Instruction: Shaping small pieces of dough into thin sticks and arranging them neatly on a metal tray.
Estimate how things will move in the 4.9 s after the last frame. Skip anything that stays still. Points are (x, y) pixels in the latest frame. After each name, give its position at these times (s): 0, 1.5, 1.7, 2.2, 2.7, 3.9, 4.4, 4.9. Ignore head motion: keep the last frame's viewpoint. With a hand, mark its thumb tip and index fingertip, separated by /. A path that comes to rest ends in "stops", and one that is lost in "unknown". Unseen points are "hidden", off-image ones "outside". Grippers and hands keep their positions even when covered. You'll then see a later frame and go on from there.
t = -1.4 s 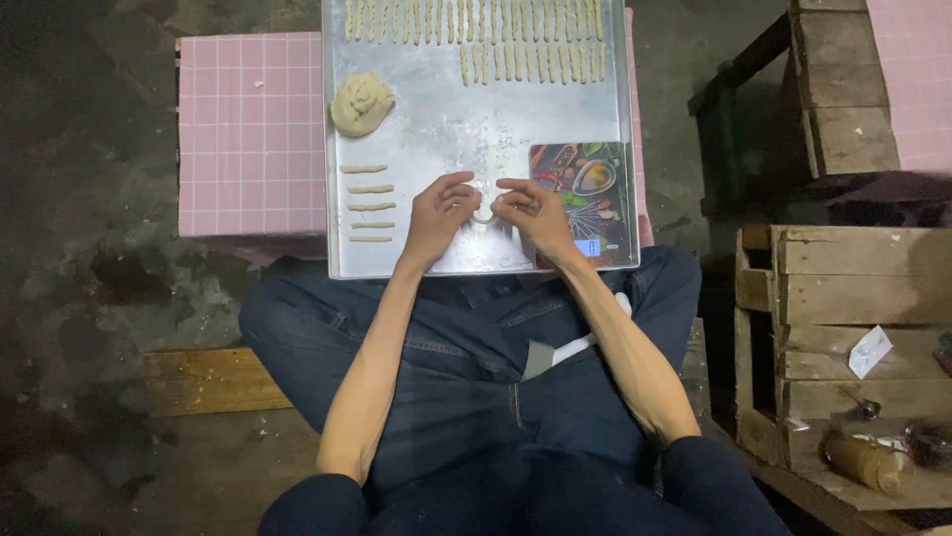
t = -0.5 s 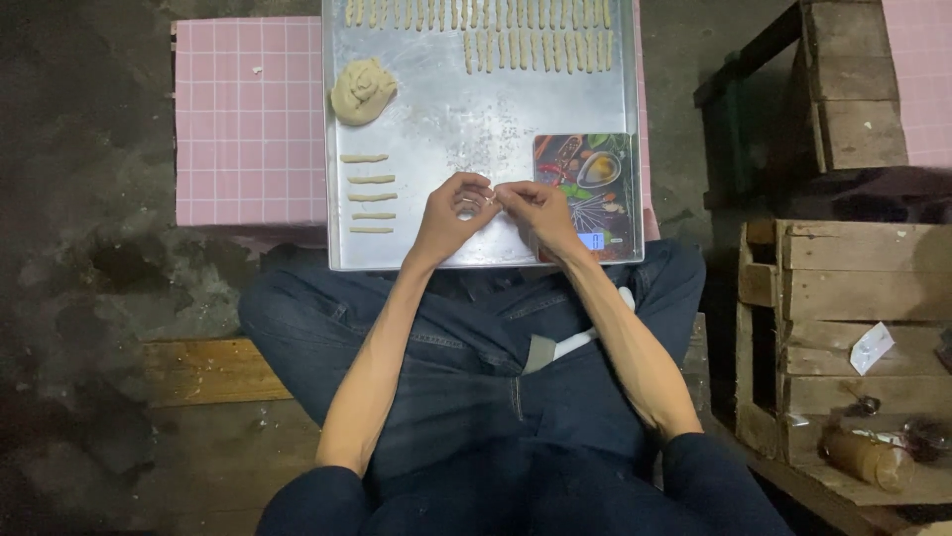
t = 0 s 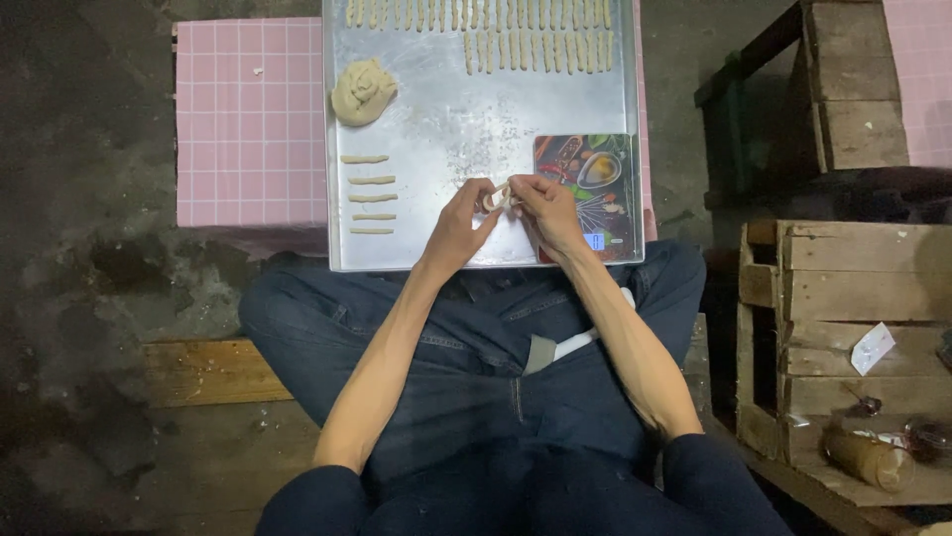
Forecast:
thin dough stick: (497, 198) (495, 188) (496, 187) (497, 189) (497, 192) (509, 197) (478, 203) (479, 203)
left hand: (502, 213)/(493, 194) (493, 190)/(492, 183) (491, 189)/(490, 181) (493, 192)/(495, 182) (493, 194)/(497, 183) (492, 195)/(494, 188) (451, 181)/(452, 170) (465, 197)/(468, 193)
right hand: (511, 180)/(506, 180) (502, 193)/(507, 178) (499, 192)/(502, 178) (500, 193)/(507, 175) (498, 193)/(501, 183) (493, 201)/(501, 178) (502, 205)/(503, 192) (486, 212)/(493, 212)

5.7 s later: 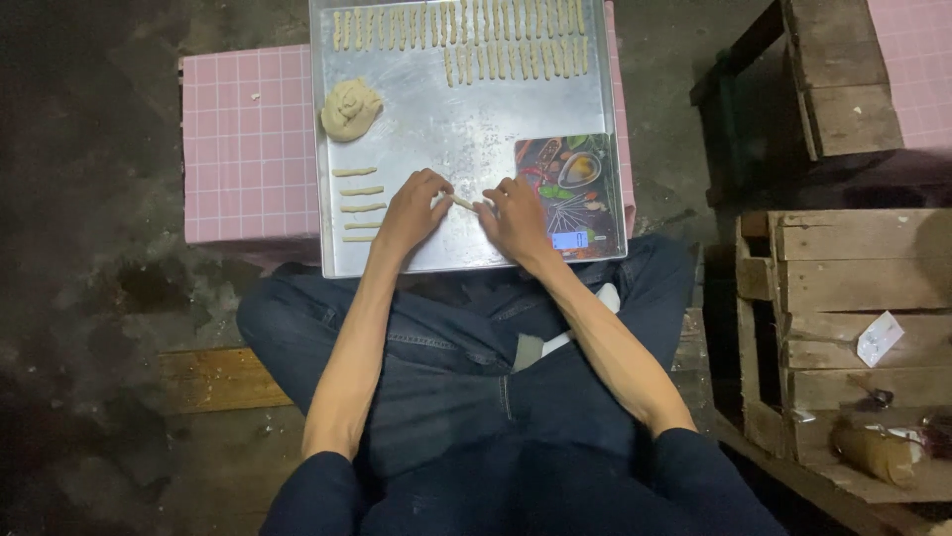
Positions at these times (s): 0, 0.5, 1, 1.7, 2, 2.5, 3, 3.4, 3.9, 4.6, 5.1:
thin dough stick: (463, 203) (443, 133) (439, 69) stops
thin dough stick: (355, 171) (355, 171) (355, 171) (355, 171) (355, 171) (355, 171) (355, 171) (361, 172) (404, 168) (567, 178) (576, 184)
left hand: (450, 199)/(453, 193) (437, 114)/(445, 106) (436, 45)/(441, 47) (432, 53)/(430, 70) (428, 51)/(429, 69) (429, 45)/(441, 72) (380, 105)/(381, 112) (356, 179)/(358, 173) (406, 173)/(406, 165) (551, 184)/(556, 174) (548, 190)/(553, 177)
right hand: (478, 205)/(485, 199) (505, 182)/(510, 183) (512, 176)/(515, 179) (512, 175)/(514, 178) (511, 176)/(514, 178) (511, 177)/(512, 179) (512, 179)/(515, 182) (507, 186)/(513, 190) (494, 205)/(497, 186) (571, 179)/(572, 165) (611, 179)/(606, 173)

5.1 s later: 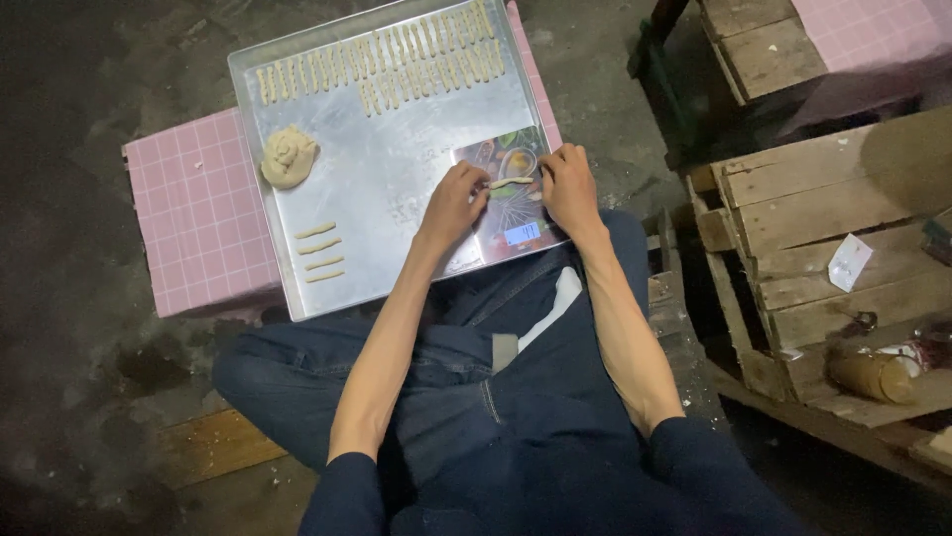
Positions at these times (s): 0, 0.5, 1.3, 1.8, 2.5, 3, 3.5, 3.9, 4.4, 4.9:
thin dough stick: (512, 182) (506, 184) (506, 184) (503, 184) (507, 186) (497, 184) (407, 213) (405, 214) (404, 216) (394, 193)
left hand: (487, 193)/(488, 181) (470, 198)/(469, 193) (493, 186)/(489, 187) (495, 180)/(486, 181) (459, 175)/(452, 182) (145, 208)/(73, 200) (415, 234)/(393, 207) (430, 204)/(394, 178) (449, 236)/(415, 212) (433, 198)/(397, 175)
right hand: (545, 170)/(540, 165) (510, 184)/(515, 172) (506, 186)/(511, 182) (509, 186)/(513, 182) (504, 189)/(503, 179) (494, 187)/(495, 184) (415, 229)/(408, 221) (446, 207)/(444, 189) stops

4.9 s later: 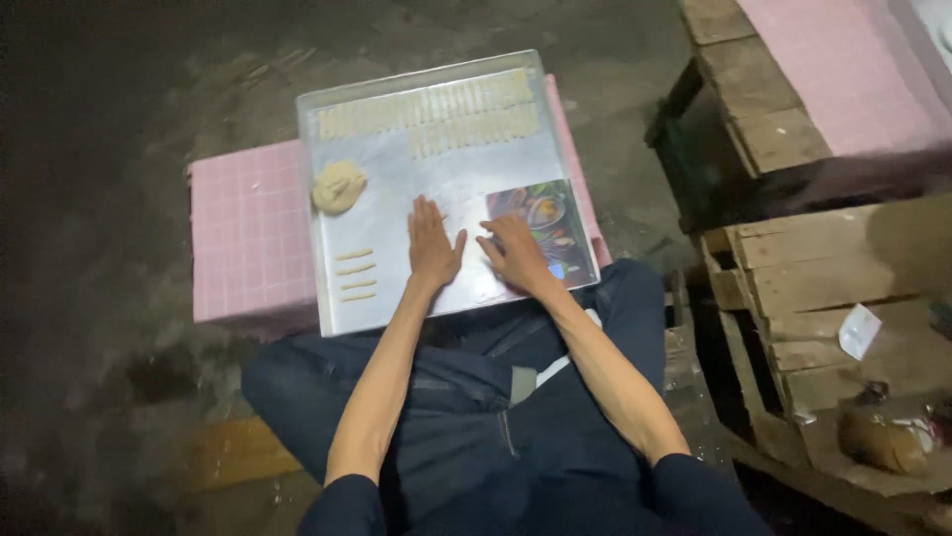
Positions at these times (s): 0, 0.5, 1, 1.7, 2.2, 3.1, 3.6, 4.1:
thin dough stick: (430, 220) (433, 245) hidden hidden hidden (403, 220) (414, 235) (420, 227)
left hand: (464, 229)/(433, 206) (450, 277)/(435, 239) (421, 229)/(407, 192) (441, 278)/(427, 236) (440, 269)/(430, 234) (301, 228)/(300, 219) (330, 234)/(340, 237) (318, 230)/(334, 234)
right hand: (477, 238)/(478, 222) (433, 264)/(437, 241) (395, 224)/(413, 197) (417, 261)/(431, 235) (418, 264)/(433, 233) (370, 231)/(387, 196) (391, 270)/(404, 235) (371, 258)/(390, 224)

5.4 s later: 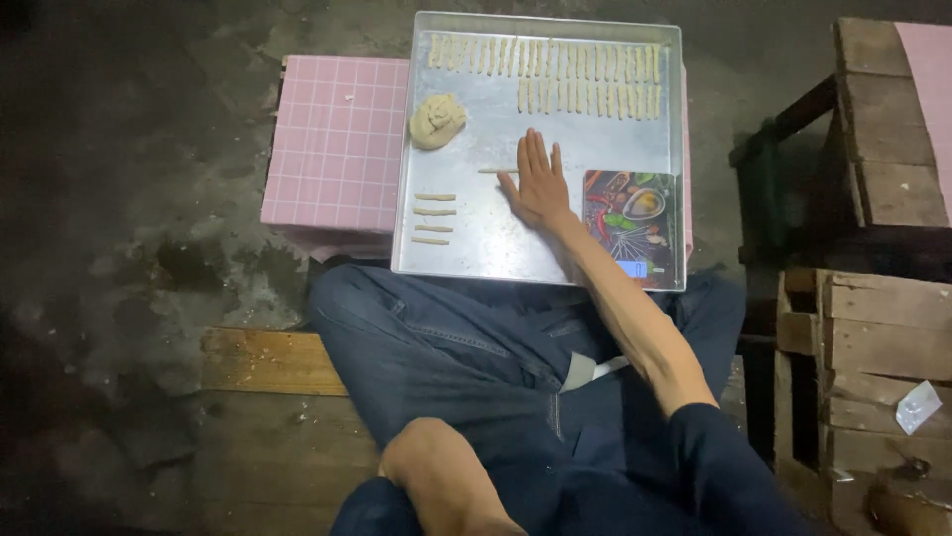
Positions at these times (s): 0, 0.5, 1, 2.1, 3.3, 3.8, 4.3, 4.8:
thin dough stick: (515, 170) (520, 206) (516, 198) (535, 208) (549, 218) (545, 222) (555, 208) (551, 206)
right hand: (496, 173)/(520, 143) (504, 232)/(526, 204) (508, 224)/(523, 189) (554, 213)/(556, 203) (555, 206)/(550, 205) (560, 207)/(558, 201) stops

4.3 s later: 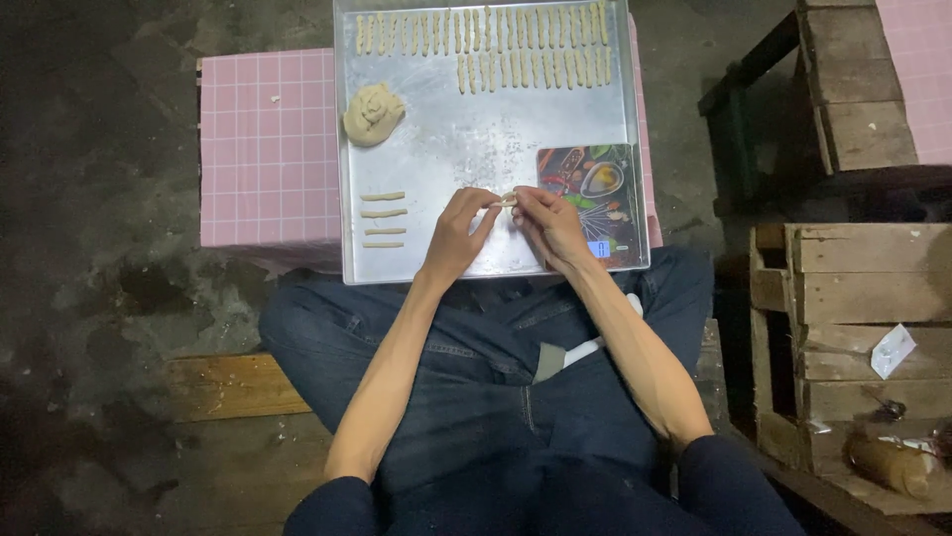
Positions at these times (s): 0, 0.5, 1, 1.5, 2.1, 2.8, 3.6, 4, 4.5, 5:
thin dough stick: (504, 201) (499, 201) (498, 201) (500, 201) (501, 199) (502, 203) (511, 210) (505, 207) (476, 202) (474, 198)
left hand: (497, 207)/(500, 203) (496, 202)/(493, 194) (493, 201)/(489, 191) (493, 201)/(487, 188) (494, 203)/(490, 193) (496, 205)/(494, 197) (498, 208)/(498, 197) (491, 205)/(486, 189) (458, 203)/(468, 191) (464, 199)/(469, 190)
right hand: (520, 196)/(516, 191) (514, 202)/(510, 196) (506, 207)/(506, 197) (507, 208)/(510, 194) (507, 203)/(512, 191) (506, 211)/(513, 191) (498, 213)/(506, 196) (496, 219)/(499, 194) (493, 217)/(498, 209) (475, 210)/(481, 209)

